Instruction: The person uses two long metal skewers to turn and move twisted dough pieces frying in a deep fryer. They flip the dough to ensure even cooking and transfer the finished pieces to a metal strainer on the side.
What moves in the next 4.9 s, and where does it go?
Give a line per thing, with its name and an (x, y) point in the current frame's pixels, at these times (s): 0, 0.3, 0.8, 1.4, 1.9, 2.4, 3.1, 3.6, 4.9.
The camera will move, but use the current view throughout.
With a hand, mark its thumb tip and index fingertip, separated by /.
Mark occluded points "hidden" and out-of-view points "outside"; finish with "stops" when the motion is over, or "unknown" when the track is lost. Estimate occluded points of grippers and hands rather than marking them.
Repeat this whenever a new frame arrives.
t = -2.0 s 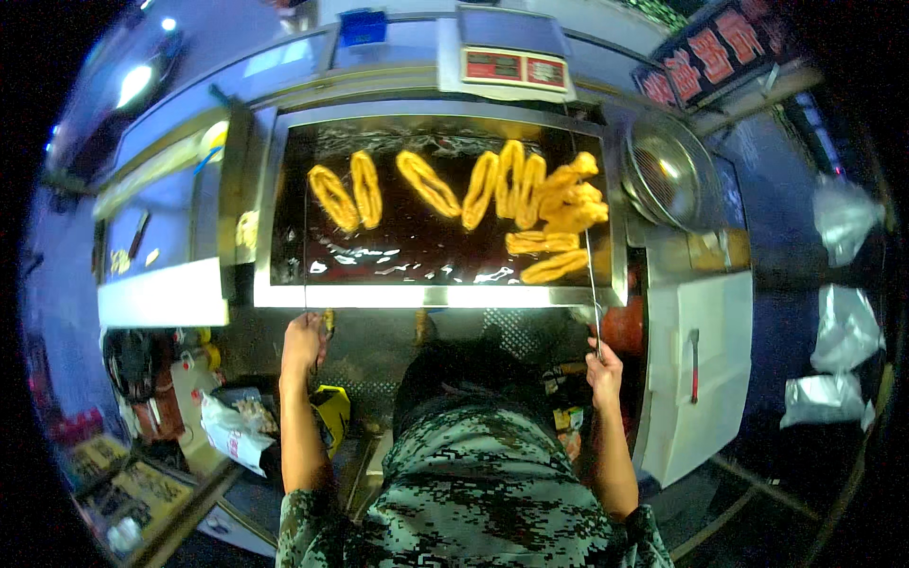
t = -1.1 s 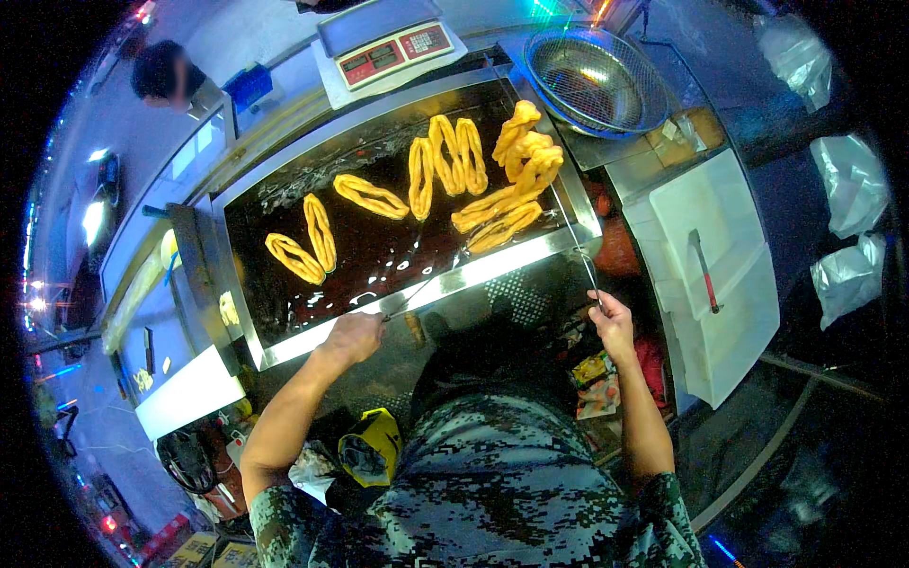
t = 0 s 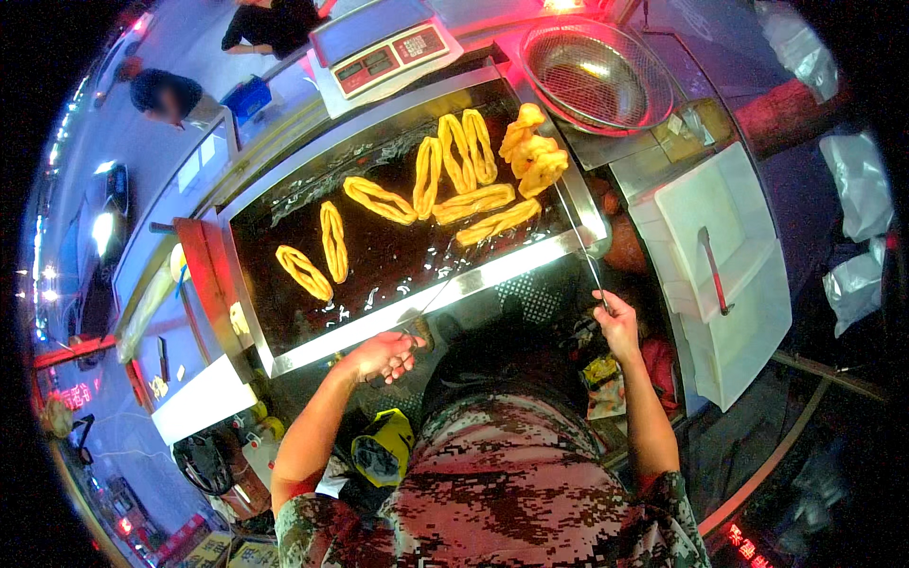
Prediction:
thin metal skewer: (438, 290) (435, 275) (392, 293) (324, 239) (317, 248) (324, 248) (380, 278) (431, 263) (340, 252)
long metal skewer with dark handle: (572, 224) (583, 218) (559, 226) (525, 250) (534, 252) (539, 245) (548, 225) (576, 222) (532, 240)
bunch of fried dough sticks: (533, 151) (542, 142) (524, 174) (484, 212) (494, 214) (496, 205) (515, 167) (548, 162) (494, 201)
twisted dough stick: (473, 203) (473, 203) (473, 203) (473, 203) (473, 203) (473, 203) (473, 203) (480, 213) (436, 124)
twisted dough stick: (497, 222) (493, 210) (456, 201) (429, 111) (443, 122) (465, 125) (500, 139) (535, 133) hidden
left hand: (411, 339)/(420, 344) (395, 351)/(410, 355) (349, 391)/(368, 391) (289, 366)/(309, 363) (279, 357)/(295, 354) (280, 354)/(296, 352) (371, 377)/(381, 368) (423, 340)/(417, 345) (308, 360)/(331, 359)

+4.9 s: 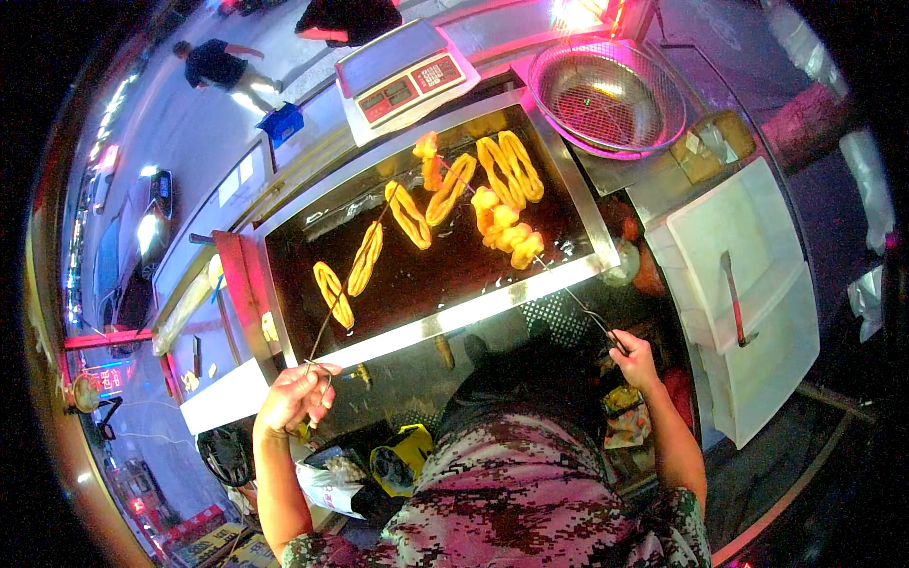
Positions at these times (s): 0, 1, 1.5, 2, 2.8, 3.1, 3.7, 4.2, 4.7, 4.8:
thin metal skewer: (348, 277) (313, 266) (327, 254) (360, 282) (507, 241) (501, 245) (464, 251) (443, 249) (496, 249) (498, 250)
long metal skewer with dark handle: (544, 267) (549, 263) (542, 266) (531, 263) (596, 258) (603, 254) (593, 257) (592, 250) (603, 248) (605, 248)
bunch of fried dough sticks: (507, 229) (512, 228) (504, 234) (493, 210) (560, 199) (572, 197) (554, 197) (554, 190) (563, 188) (564, 188)
twisted dough stick: (498, 172) (498, 172) (498, 172) (498, 172) (498, 172) (444, 189) (443, 189) (445, 188) (450, 194) (450, 194)
twisted dough stick: (521, 166) (521, 166) (521, 166) (521, 166) (521, 166) (521, 166) (521, 166) (521, 166) (476, 186) (484, 183)
twisted dough stick: (430, 160) (412, 158) (426, 169) (463, 170) (544, 163) (556, 161) hidden hidden hidden hidden
left hand: (313, 369)/(336, 370) (271, 344)/(289, 348) (264, 350)/(281, 356) (300, 384)/(317, 381) (504, 290)/(507, 299) (499, 294)/(497, 302) (475, 302)/(477, 306) (451, 307)/(463, 312) (500, 299)/(499, 307) (502, 293)/(508, 300)
right hand: (613, 351)/(611, 334) (627, 346)/(625, 328) (623, 347)/(622, 328) (589, 349)/(590, 331) (613, 364)/(617, 347) (616, 365)/(623, 347) (610, 363)/(616, 345) (613, 359)/(618, 340) stops

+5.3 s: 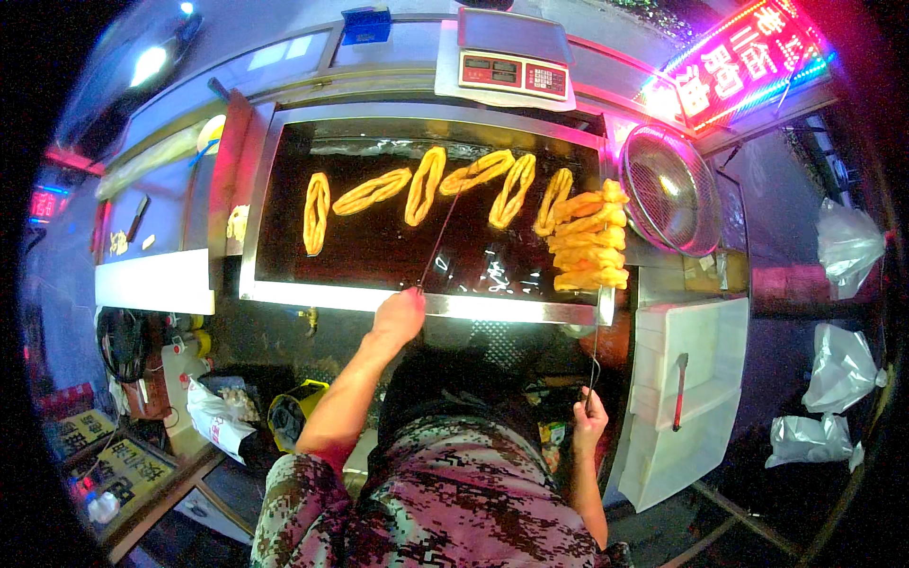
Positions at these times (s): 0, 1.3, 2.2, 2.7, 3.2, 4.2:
thin metal skewer: (440, 239) (361, 263) (316, 263) (308, 273) (290, 285) (329, 272)
long metal skewer with dark handle: (598, 307) (581, 287) (551, 275) (549, 268) (554, 254) (590, 277)
bunch of fried dough sticks: (589, 239) (565, 219) (537, 212) (535, 204) (532, 194) (576, 210)
twisted dough stick: (315, 214) (315, 214) (315, 214) (315, 214) (304, 214) (386, 175)
twisted dough stick: (372, 192) (372, 192) (389, 202) (415, 193) stops
twisted dough stick: (477, 173) (480, 223) stops
left hand: (422, 296)/(418, 300) (354, 324)/(363, 328) (296, 316)/(312, 321) (318, 327)/(325, 329) (298, 350)/(298, 353) (333, 325)/(336, 325)
right hand: (576, 402)/(585, 387) (566, 389)/(573, 373) (545, 381)/(552, 366) (543, 369)/(550, 355) (549, 369)/(553, 352) (568, 382)/(576, 366)

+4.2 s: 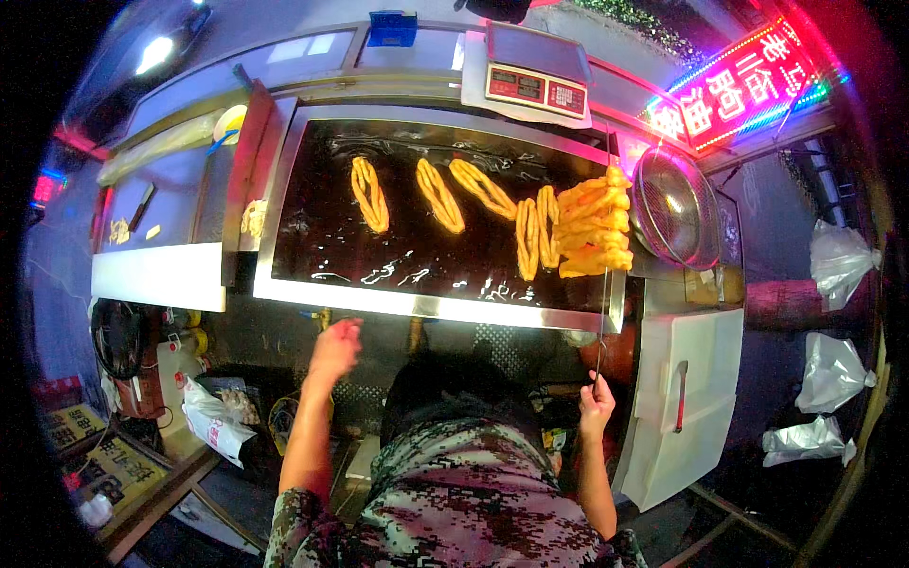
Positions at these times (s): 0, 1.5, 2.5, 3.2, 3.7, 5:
thin metal skewer: (355, 273) (556, 261) (492, 288) (472, 295) (431, 295) (374, 240)
long metal skewer with dark handle: (605, 288) (629, 309) (616, 299) (609, 296) (605, 294) (588, 286)
bunch of fried dough sticks: (595, 224) (621, 250) (609, 236) (602, 232) (596, 233) (575, 220)
twisted dough stick: (369, 195) (369, 195) (369, 195) (369, 195) (369, 195) (391, 176)
twisted dough stick: (483, 189) (483, 189) (483, 189) (483, 189) (474, 226) (494, 226)
twisted dough stick: (527, 239) (527, 239) (527, 239) (540, 257) (524, 249) (524, 249)
twisted dough stick: hidden (616, 232) (604, 251) stops
left hand: (357, 326)/(359, 326) (536, 308)/(526, 315) (473, 336)/(480, 341) (446, 353)/(454, 358) (421, 348)/(417, 351) (372, 291)/(383, 297)
right hand: (583, 386)/(590, 371) (605, 401)/(611, 388) (597, 392)/(603, 378) (591, 388)/(598, 374) (586, 388)/(593, 374) (575, 389)/(580, 376)

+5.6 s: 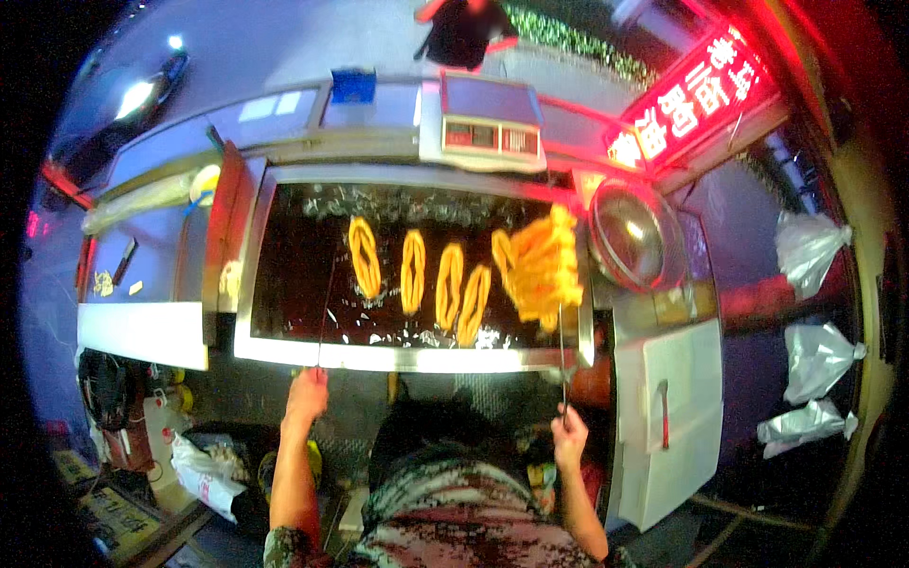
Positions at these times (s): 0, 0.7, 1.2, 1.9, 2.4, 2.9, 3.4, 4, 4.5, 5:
thin metal skewer: (325, 312) (431, 345) (505, 341) (482, 331) (484, 304) (413, 355) (399, 346) (387, 336) (362, 340) (341, 311)
long metal skewer with dark handle: (561, 324) (589, 331) (603, 330) (594, 326) (589, 326) (584, 322) (578, 319) stops
bunch of fried dough sticks: (545, 266) (576, 266) (592, 265) (582, 261) (579, 263) (571, 258) (562, 256) stops
twisted dough stick: (365, 257) (392, 248) (392, 248) (392, 248) (392, 248) (392, 248) (392, 248) (392, 248) (392, 248) (370, 240)
twisted dough stick: (412, 273) (412, 273) (412, 273) (412, 273) (412, 273) (412, 273) (412, 273) (412, 273) (407, 268) (437, 248)
twisted dough stick: (449, 285) (449, 285) (449, 285) (449, 285) (449, 285) (449, 285) (449, 285) (442, 267) (471, 247) (471, 247)
twisted dough stick: (473, 304) (473, 304) (473, 304) (473, 304) (473, 304) (473, 304) (469, 288) (485, 277) stops
twisted dough stick: (551, 291) (551, 291) (551, 295) (540, 281) (536, 277) (536, 277) hidden hidden hidden hidden
left hand: (325, 373)/(329, 381) (405, 404)/(408, 406) (480, 386)/(471, 390) (466, 376)/(468, 383) (462, 356)/(469, 362) (394, 412)/(387, 409) (388, 397)/(393, 399) (367, 397)/(376, 401) (348, 385)/(358, 390) (334, 364)/(335, 367)
right hand: (556, 421)/(561, 407) (573, 423)/(581, 409) (583, 421)/(590, 407) (580, 417)/(587, 403) (576, 417)/(583, 403) (573, 413)/(580, 399) (568, 410)/(575, 396) stops

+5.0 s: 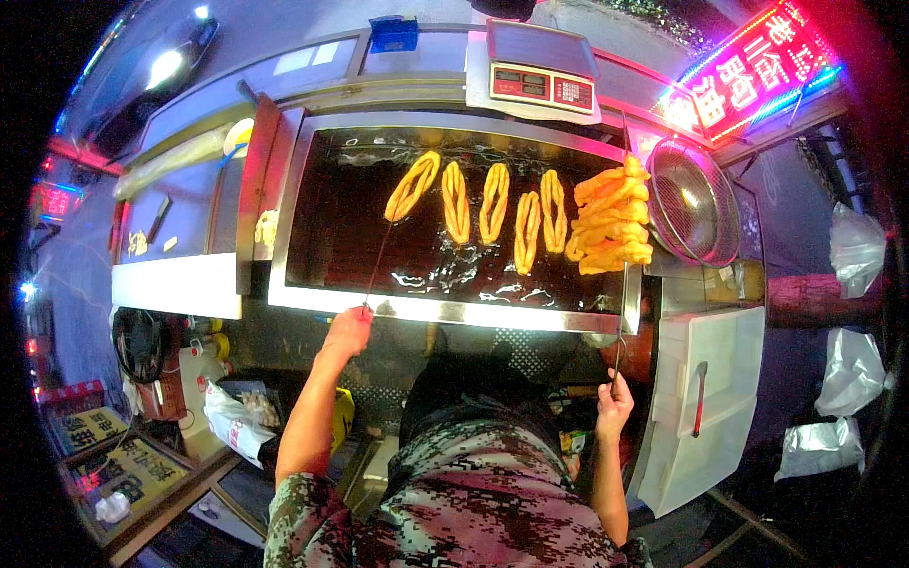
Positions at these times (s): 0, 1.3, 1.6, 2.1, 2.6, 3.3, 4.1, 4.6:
thin metal skewer: (379, 258) (538, 274) (548, 270) (545, 269) (524, 277) (498, 273) (462, 257) (441, 256)
long metal skewer with dark handle: (623, 288) (643, 300) (642, 297) (632, 295) (637, 293) (633, 291) stops
bunch of fried dough sticks: (614, 217) (639, 234) (638, 236) (625, 230) (630, 228) (624, 228) stops
twisted dough stick: (412, 186) (447, 185) stops
twisted dough stick: (554, 210) (554, 210) (554, 210) (554, 210) (554, 210) (559, 217) (561, 240) (561, 240)
left hand: (369, 312)/(371, 316) (514, 321)/(508, 324) (522, 314)/(517, 319) (525, 311)/(531, 316) (502, 324)/(504, 319) (481, 328)/(484, 333) (451, 312)/(450, 319) (436, 312)/(442, 320)

